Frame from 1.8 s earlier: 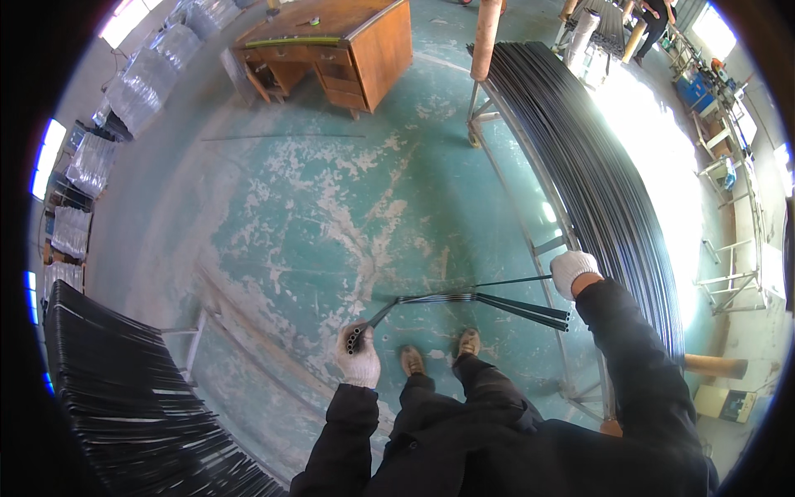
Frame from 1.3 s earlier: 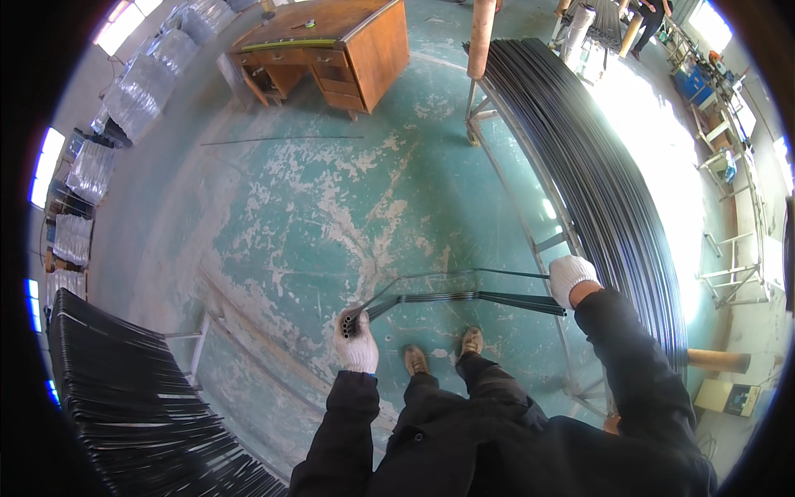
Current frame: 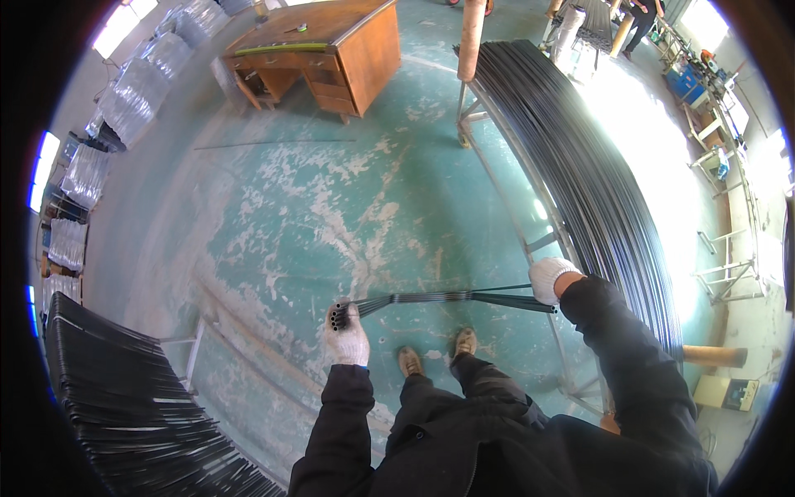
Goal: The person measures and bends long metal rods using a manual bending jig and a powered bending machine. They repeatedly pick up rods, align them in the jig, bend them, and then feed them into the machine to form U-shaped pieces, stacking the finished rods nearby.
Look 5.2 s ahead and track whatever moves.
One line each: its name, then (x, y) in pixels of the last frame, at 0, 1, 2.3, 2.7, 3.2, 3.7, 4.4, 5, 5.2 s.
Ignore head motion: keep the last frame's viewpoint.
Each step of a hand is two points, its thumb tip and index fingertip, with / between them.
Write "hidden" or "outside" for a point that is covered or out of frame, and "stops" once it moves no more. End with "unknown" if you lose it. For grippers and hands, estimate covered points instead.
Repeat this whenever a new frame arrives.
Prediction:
bundle of black U-shaped metal rods: (432, 297) (432, 296) (454, 301) (499, 303) (510, 296) stops
single black U-shaped metal rod: hidden hidden hidden hidden hidden hidden (594, 287) (480, 134) (454, 184)
left hand: (352, 305)/(346, 301) (346, 300)/(343, 299) (404, 259)/(399, 255) (525, 232)/(525, 223) (571, 214)/(572, 209) (587, 209)/(583, 205) (576, 214)/(569, 211) (486, 166)/(484, 165) (413, 133)/(412, 134)
right hand: (541, 290)/(546, 289) (529, 285)/(534, 281) (580, 310)/(578, 311) (625, 344)/(619, 347) (633, 347)/(628, 349) (641, 335)/(644, 340) (622, 347)/(621, 349) (685, 250)/(673, 252) (695, 115)/(680, 124)

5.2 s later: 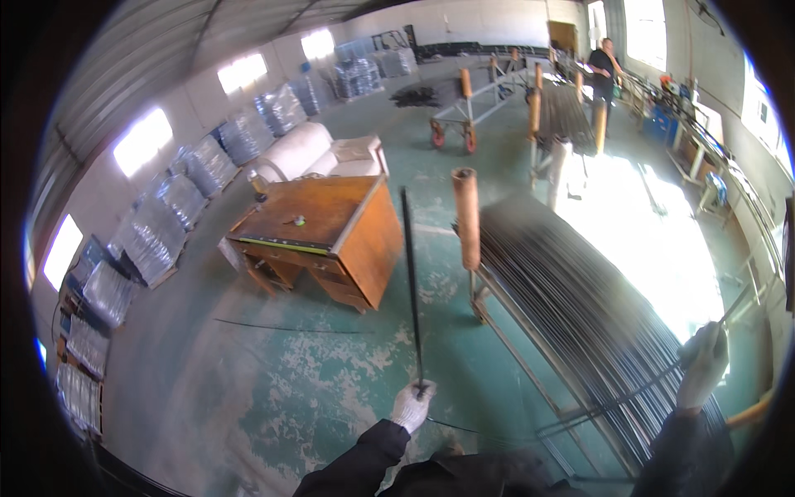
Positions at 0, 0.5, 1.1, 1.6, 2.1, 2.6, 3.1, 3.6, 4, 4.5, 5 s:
single black U-shaped metal rod: (478, 431) (407, 324) (372, 263) (358, 237) (359, 220) (359, 217) (362, 218) (307, 172) (320, 216) (355, 223) (358, 219)
left hand: (432, 388)/(431, 386) (293, 285)/(294, 289) (323, 288)/(322, 289) (321, 261)/(315, 266) (346, 238)/(344, 239) (349, 238)/(347, 240) (347, 235)/(346, 238) (288, 159)/(294, 166) (278, 159)/(274, 159) (318, 244)/(313, 249) (344, 239)/(342, 240)
right hand: (717, 323)/(700, 337) (471, 286)/(470, 290) (394, 202)/(398, 206) (369, 197)/(374, 199) (370, 196)/(367, 193) (373, 194)/(371, 191) (378, 195)/(380, 193) (314, 175)/(313, 180) (335, 247)/(335, 254) (363, 193)/(366, 197) (368, 193)/(364, 191)

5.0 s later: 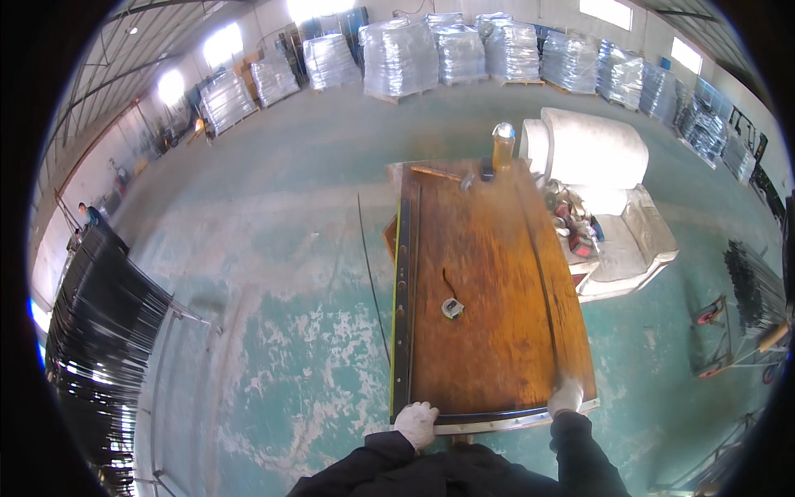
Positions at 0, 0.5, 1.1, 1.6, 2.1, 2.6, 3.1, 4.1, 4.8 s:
single black U-shaped metal rod: (489, 416) (490, 419) (488, 417) (440, 415) (361, 355) (342, 221) (372, 166) (422, 173) (425, 172)
left hand: (431, 425)/(432, 419) (432, 438)/(432, 428) (407, 411)/(409, 403) (374, 371)/(373, 364) (328, 303)/(339, 307) (298, 225)/(301, 226) (328, 176)/(329, 174) (380, 167)/(379, 167) (382, 166)/(381, 167)
right hand: (558, 389)/(563, 373) (560, 400)/(565, 394) (571, 367)/(566, 376) (598, 432)/(587, 435) (508, 376)/(488, 374) (436, 171)/(425, 182) (428, 134)/(431, 129) (471, 164)/(472, 163) (471, 162)/(474, 161)

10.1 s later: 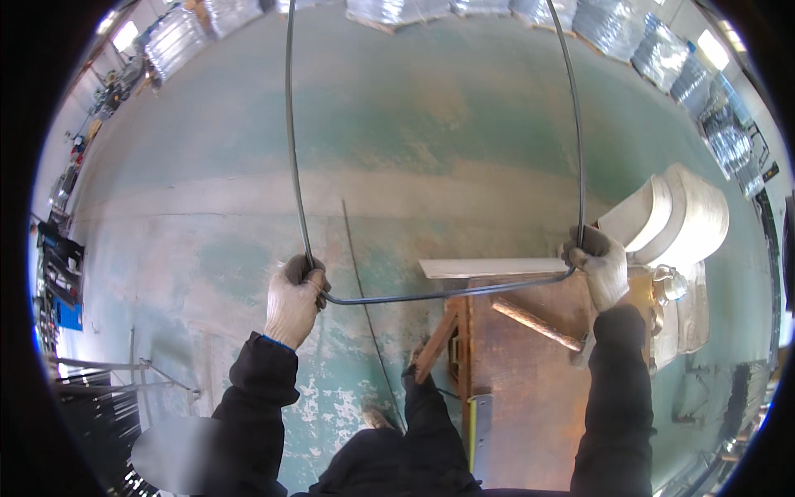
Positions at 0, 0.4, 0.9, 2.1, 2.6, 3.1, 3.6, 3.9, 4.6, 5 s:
single black U-shaped metal rod: (450, 293) (307, 436) (238, 434) (260, 468) (258, 470) (247, 474) (276, 479) (285, 491) outside outside
left hand: (319, 271)/(322, 272) (205, 425)/(209, 418) unknown
right hand: (574, 249)/(572, 234) (482, 311)/(461, 222) (256, 269)/(243, 292) (238, 361)/(228, 376) (235, 364)/(227, 381) (245, 347)/(236, 355) (213, 359)/(225, 364) (203, 392)/(210, 387) outside unknown

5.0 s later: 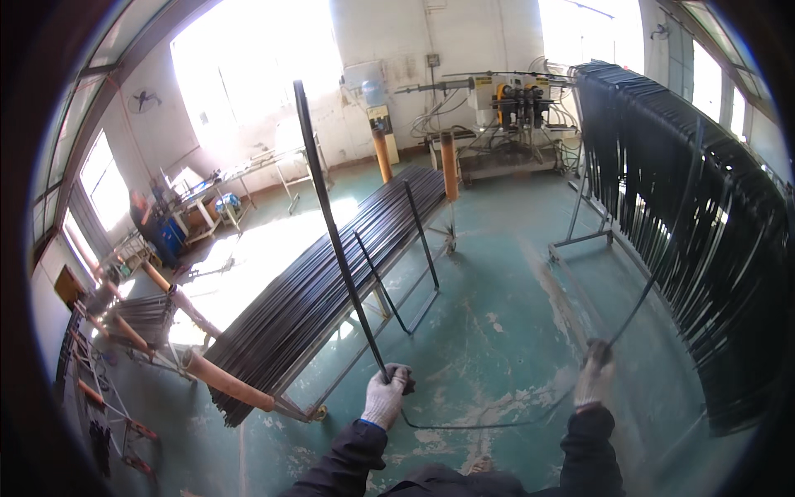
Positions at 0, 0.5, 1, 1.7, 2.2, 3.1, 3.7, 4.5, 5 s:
bundle of black U-shaped metal rods: (425, 312) (425, 312) (425, 312) (425, 312) (430, 312) (514, 220) (543, 189) (611, 176) (658, 152)
single black U-shaped metal rod: (478, 426) (442, 295) (423, 253) (417, 233) hidden hidden hidden hidden hidden
left hand: (403, 368)/(409, 372) (364, 294)/(370, 298) (367, 262)/(370, 267) (361, 257)/(359, 265) (364, 260)/(363, 261) (479, 169)/(475, 173) (520, 113)/(520, 116) (531, 120)/(535, 121) (543, 118)/(545, 119)
right hand: (600, 341)/(591, 345) (490, 232)/(488, 238) (451, 214)/(454, 221) (424, 205)/(424, 206) (413, 208)/(413, 209) (476, 132)/(480, 137) (528, 117)/(537, 120) (587, 122)/(583, 123) (610, 113)/(609, 116)

